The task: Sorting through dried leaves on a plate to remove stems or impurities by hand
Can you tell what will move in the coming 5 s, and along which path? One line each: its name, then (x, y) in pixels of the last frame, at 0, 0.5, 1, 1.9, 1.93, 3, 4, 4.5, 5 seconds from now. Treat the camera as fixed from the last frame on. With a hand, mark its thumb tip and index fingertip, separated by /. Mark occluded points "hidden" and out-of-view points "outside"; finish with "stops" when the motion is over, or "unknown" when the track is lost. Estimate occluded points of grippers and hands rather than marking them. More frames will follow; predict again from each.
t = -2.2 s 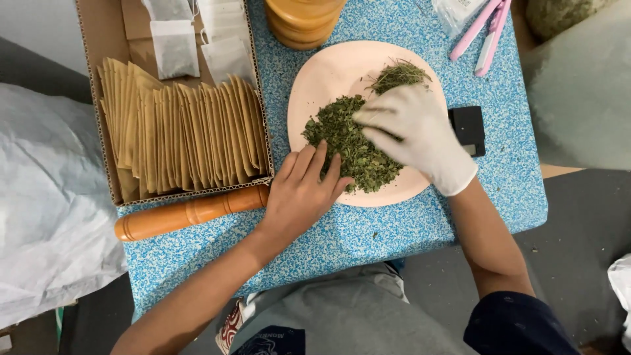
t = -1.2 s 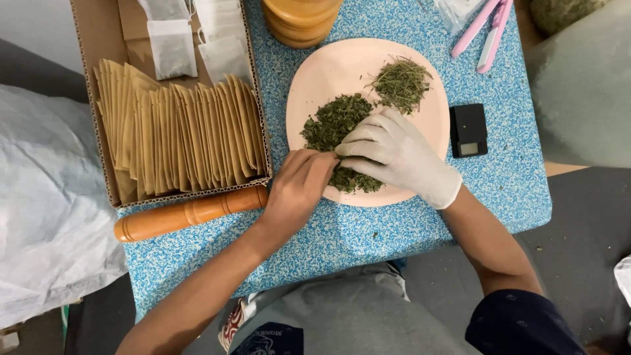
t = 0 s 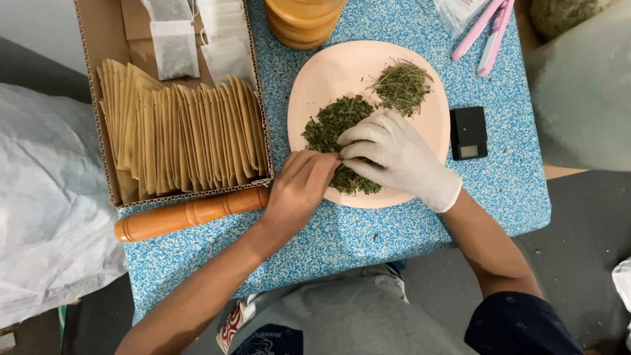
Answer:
thin dried green stem: (340, 158) (346, 150) (348, 150) (418, 78) (419, 77) hidden hidden hidden hidden
right hand: (339, 158)/(343, 154) (346, 152)/(352, 148) (347, 150)/(349, 144) (422, 72)/(422, 85) (424, 72)/(425, 79) (347, 158)/(346, 152) (345, 159)/(351, 152) (343, 164)/(345, 149) (345, 157)/(349, 153)

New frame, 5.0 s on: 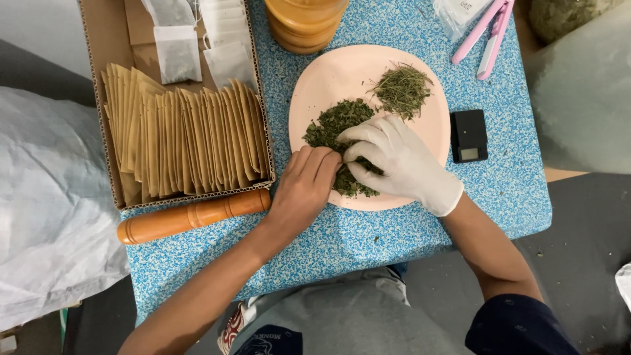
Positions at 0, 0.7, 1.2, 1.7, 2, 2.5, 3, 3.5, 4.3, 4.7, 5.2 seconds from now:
thin dried green stem: (344, 163) (344, 161) (414, 80) hidden hidden hidden hidden hidden hidden hidden hidden
left hand: (339, 160)/(338, 162) (338, 160)/(338, 165) (331, 159)/(336, 160) (332, 159)/(334, 163) (336, 159)/(330, 163) (341, 162)/(340, 149) (347, 166)/(347, 163) (337, 159)/(338, 162) (335, 161)/(338, 166) (334, 160)/(342, 152) (340, 163)/(346, 161)
right hand: (345, 159)/(349, 156) (346, 158)/(350, 153) (415, 74)/(415, 79) (390, 106)/(380, 104) (358, 148)/(350, 141) (354, 154)/(355, 150) (347, 161)/(347, 155) (349, 158)/(349, 152) (349, 156)/(349, 154) (352, 155)/(353, 152) (348, 162)/(350, 160)

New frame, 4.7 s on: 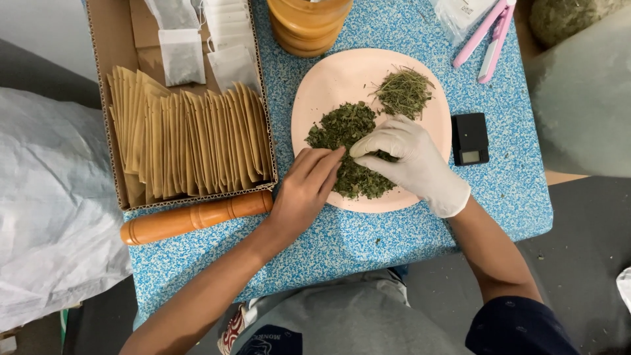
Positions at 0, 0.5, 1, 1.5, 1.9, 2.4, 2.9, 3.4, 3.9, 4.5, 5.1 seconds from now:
thin dried green stem: hidden (348, 164) (348, 164) (350, 156) (350, 152) (343, 162) (344, 166) (345, 160) (412, 87) hidden hidden
right hand: (354, 158)/(355, 155) (350, 165)/(352, 162) (348, 164)/(353, 163) (352, 155)/(353, 154) (358, 154)/(348, 149) (347, 162)/(344, 154) (353, 155)/(349, 156) (352, 156)/(350, 153) (416, 82)/(412, 82) (350, 155)/(344, 154) (361, 144)/(357, 143)

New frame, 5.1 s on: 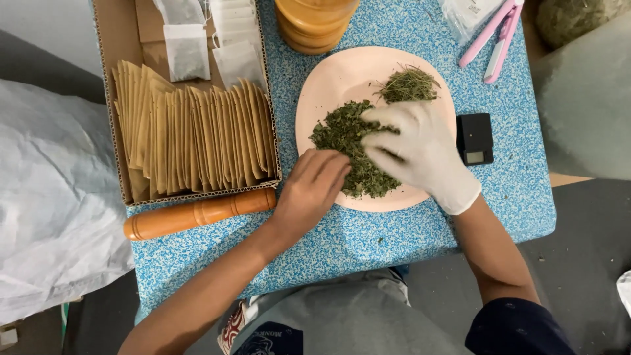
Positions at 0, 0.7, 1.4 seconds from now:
left hand: (351, 168)/(350, 163) (369, 189)/(371, 162) (353, 173)/(352, 159)
right hand: (366, 142)/(362, 142) (381, 158)/(381, 150) (361, 164)/(354, 154)

